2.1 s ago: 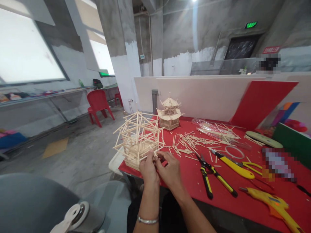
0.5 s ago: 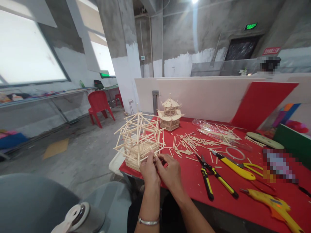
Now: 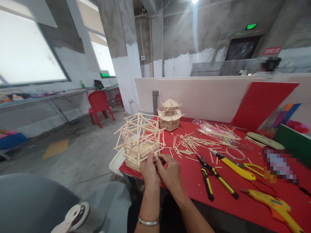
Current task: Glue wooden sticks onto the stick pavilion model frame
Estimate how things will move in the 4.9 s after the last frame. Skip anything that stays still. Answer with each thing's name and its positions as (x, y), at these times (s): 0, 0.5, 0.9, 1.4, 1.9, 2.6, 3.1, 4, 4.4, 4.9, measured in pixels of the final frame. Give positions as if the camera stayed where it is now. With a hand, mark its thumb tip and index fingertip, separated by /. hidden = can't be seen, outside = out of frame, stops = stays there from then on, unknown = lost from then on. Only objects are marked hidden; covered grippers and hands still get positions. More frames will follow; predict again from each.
short wooden stick: (155, 155) (156, 154) (161, 150) (158, 152) (158, 152) (158, 152) (160, 157) (158, 155) (161, 155) (166, 156)
left hand: (153, 150)/(154, 157) (154, 151)/(154, 158) (157, 150)/(158, 159) (153, 154)/(155, 161) (161, 154)/(161, 157) (161, 156)/(160, 160) (161, 155)/(162, 159) (159, 156)/(161, 161) (163, 161)/(165, 168) unknown
right hand: (158, 158)/(156, 156) (159, 158)/(157, 157) (164, 155)/(163, 157) (162, 159)/(162, 161) (162, 158)/(162, 160) (163, 161)/(162, 162) (165, 158)/(165, 160) (163, 162)/(161, 158) (166, 161)/(163, 158) (172, 166)/(169, 163)

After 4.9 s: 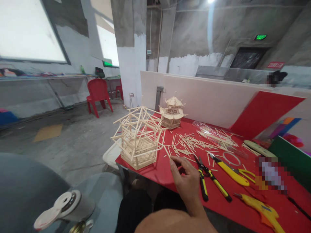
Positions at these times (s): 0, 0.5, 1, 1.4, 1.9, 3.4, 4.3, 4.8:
short wooden stick: (168, 153) (166, 152) (160, 149) (160, 149) (162, 154) (178, 152) hidden hidden
right hand: (173, 163)/(170, 159) (171, 159)/(169, 156) (165, 158)/(163, 154) (164, 157)/(162, 153) (168, 162)/(164, 158) (179, 154)/(180, 155) (173, 157)/(170, 159) (169, 155)/(168, 157)

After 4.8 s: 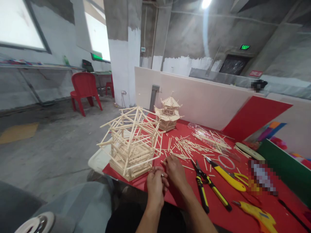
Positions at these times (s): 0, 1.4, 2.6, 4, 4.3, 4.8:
black and yellow snips: (203, 179) (203, 179) (203, 179) (202, 173) (201, 177) (196, 179)
short wooden stick: hidden (172, 157) (175, 178) hidden hidden hidden
right hand: (166, 162)/(165, 165) (175, 157)/(174, 157) (178, 182)/(172, 182) (203, 181)/(201, 176) (201, 191)/(209, 182) (199, 181)/(202, 176)

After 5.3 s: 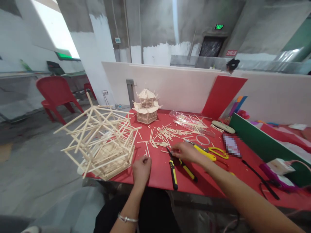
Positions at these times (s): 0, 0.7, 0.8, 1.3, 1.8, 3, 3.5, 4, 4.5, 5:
finished two-tier pagoda model: (147, 107) (147, 107) (147, 107) (147, 107) (147, 107) (147, 107) (146, 108) (144, 110) (142, 113) (142, 113)
left hand: (151, 159)/(151, 162) (147, 162)/(150, 165) (147, 163)/(151, 165) (147, 162)/(150, 164) (148, 160)/(150, 161) (146, 160)/(146, 156) (146, 159)/(149, 161) (147, 158)/(148, 161) (145, 158)/(148, 159) (145, 157)/(148, 158)
right hand: (175, 153)/(173, 152) (163, 155)/(163, 152) (163, 156)/(163, 152) (166, 155)/(166, 154) (167, 140)/(165, 141) (150, 134)/(150, 135) unknown

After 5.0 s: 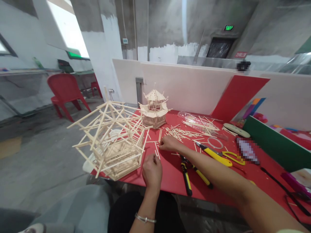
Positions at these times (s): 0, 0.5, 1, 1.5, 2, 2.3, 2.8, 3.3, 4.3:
short wooden stick: (159, 144) (158, 147) (140, 152) (140, 150) (141, 151) (142, 150) (141, 151) (142, 151) (146, 152)
left hand: (155, 158)/(158, 158) (157, 161)/(159, 162) (143, 152)/(147, 155) unknown
right hand: (161, 148)/(161, 147) (163, 149)/(162, 152) (146, 155)/(142, 153) (147, 155)/(144, 152) (156, 157)/(152, 148) (157, 163)/(153, 157) (176, 169)/(172, 165) (148, 159)/(147, 154) (148, 156)/(147, 155)

